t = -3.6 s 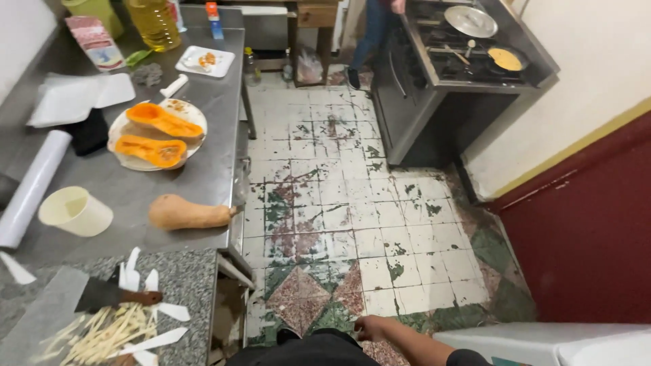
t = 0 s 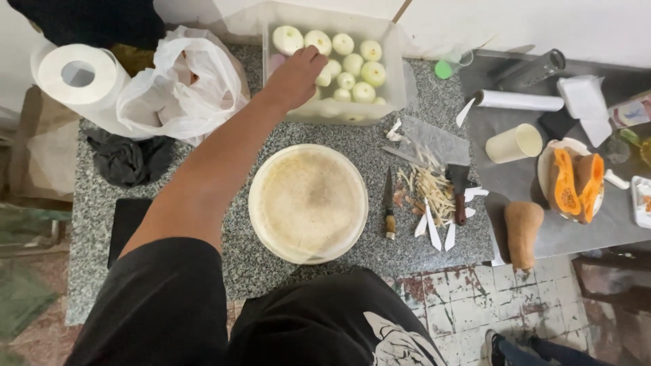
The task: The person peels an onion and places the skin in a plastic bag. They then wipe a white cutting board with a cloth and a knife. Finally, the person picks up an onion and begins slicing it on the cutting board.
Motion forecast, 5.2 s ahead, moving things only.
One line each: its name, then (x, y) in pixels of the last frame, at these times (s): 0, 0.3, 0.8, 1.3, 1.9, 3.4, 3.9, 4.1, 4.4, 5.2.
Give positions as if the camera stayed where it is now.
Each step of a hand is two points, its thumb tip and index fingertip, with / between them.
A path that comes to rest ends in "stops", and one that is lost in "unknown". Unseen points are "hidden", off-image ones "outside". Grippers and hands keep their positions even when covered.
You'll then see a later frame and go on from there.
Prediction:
peeled white onion: (322, 76) (322, 138) (302, 190) (301, 204) (307, 201) (297, 208) stops
kitchen knife with yellowish handle: (389, 201) (389, 201) (389, 201) (387, 203) (356, 229) (348, 221) (321, 236) (344, 223) (330, 209) (371, 237)
dark gray cloth: (129, 158) (129, 158) (129, 158) (129, 158) (129, 158) (341, 204) (277, 173) (244, 164) (327, 218) (149, 166)
left hand: (307, 81)/(323, 65) (320, 151)/(326, 129) (304, 192)/(297, 176) (304, 220)/(294, 191) (296, 213)/(299, 192) (324, 229)/(329, 194) (274, 176)/(263, 169) (258, 169)/(257, 158) (326, 253)/(334, 240) (185, 170)/(159, 172)
right hand: (417, 357)/(417, 343) (406, 324)/(405, 313) (386, 247)/(398, 231) (381, 228)/(398, 213) (363, 256)/(369, 246) (354, 221)/(343, 233) (330, 243)/(329, 267) (349, 240)/(340, 255) (343, 226)/(344, 253) (378, 261)/(370, 274)

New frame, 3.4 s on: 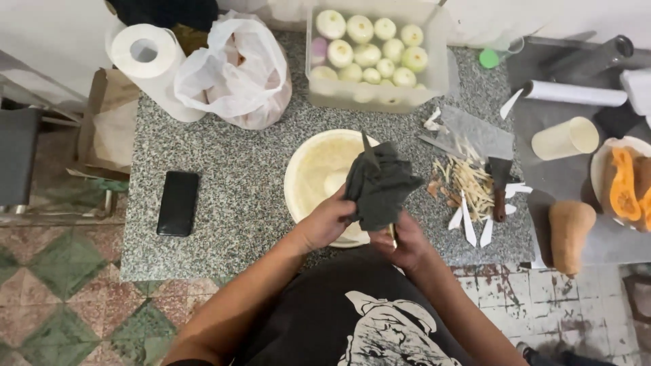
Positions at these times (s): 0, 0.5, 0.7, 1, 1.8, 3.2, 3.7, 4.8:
peeled white onion: (337, 184) (337, 184) (337, 184) (337, 184) (337, 184) (347, 189) stops
kitchen knife with yellowish handle: (384, 203) (357, 214) (382, 202) (368, 187) (407, 221) (361, 204) (355, 196) (345, 196)
dark gray cloth: (379, 184) (318, 151) (288, 139) (366, 195) (199, 141) (194, 134) stops
left hand: (361, 207)/(367, 174) (316, 152)/(304, 147) (302, 144)/(300, 134) (363, 228)/(372, 218) (231, 144)/(207, 146) (337, 204)/(352, 184) (339, 206)/(349, 187) (332, 203)/(330, 183)
right hand: (390, 204)/(378, 215) (366, 222)/(364, 245) (385, 220)/(375, 234) (380, 205)/(380, 232) (413, 246)/(403, 259) (365, 222)/(369, 221) (365, 217)/(368, 216) (361, 223)/(361, 217)

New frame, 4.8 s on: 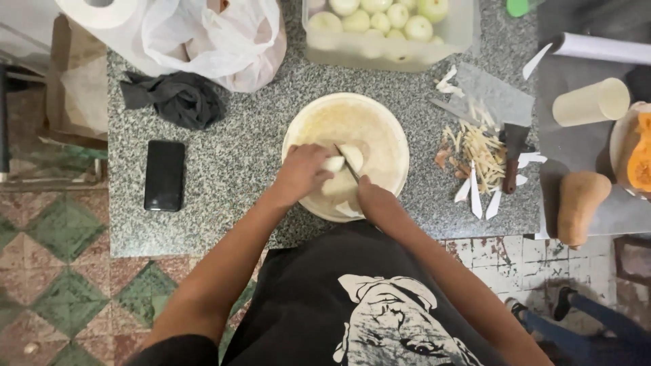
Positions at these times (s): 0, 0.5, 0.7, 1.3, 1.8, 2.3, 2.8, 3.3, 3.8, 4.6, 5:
peeled white onion: (350, 158) (352, 157) (353, 160) (349, 172) (331, 160) (322, 172) (326, 170) (364, 162) stops
peeled onion half: (333, 164) (336, 150) (333, 148) (322, 142) stops
kitchen knife with yellowish handle: (349, 167) (379, 198) (395, 214) (394, 210) (360, 199) (405, 210) (433, 178) (411, 185) (392, 180) (385, 176) (384, 182)
left hand: (335, 176)/(332, 154) (339, 152)/(347, 142) (348, 166)/(352, 156) (338, 176)/(348, 164) (331, 171)/(322, 150) (325, 186)/(316, 164) (326, 183)/(317, 162) (360, 174)/(362, 155) (360, 174)/(368, 160) stops
right hand: (365, 196)/(365, 189) (385, 223)/(393, 223) (392, 242)/(405, 240) (389, 238)/(398, 230) (377, 224)/(376, 213) (399, 214)/(404, 203) (427, 200)/(433, 192) (411, 215)/(418, 196) (394, 206)/(398, 186) (388, 205)/(389, 185) (387, 212)/(388, 190)

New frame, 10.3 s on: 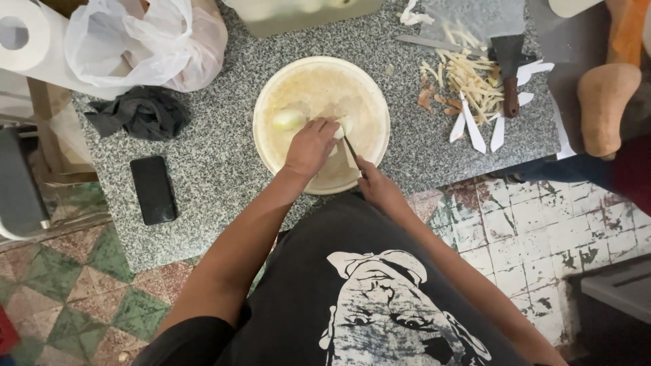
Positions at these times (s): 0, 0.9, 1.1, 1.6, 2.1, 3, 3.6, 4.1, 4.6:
kitchen knife with yellowish handle: (352, 151) (352, 146) (350, 152) (349, 145) (351, 148) (350, 151) (348, 153) (346, 138) (357, 139)
right hand: (360, 181)/(358, 158) (361, 179)/(360, 153) (357, 180)/(356, 157) (358, 180)/(358, 154) (359, 181)/(358, 156) (358, 182)/(358, 156) (355, 180)/(354, 158) (360, 165)/(356, 142) (365, 169)/(365, 145)

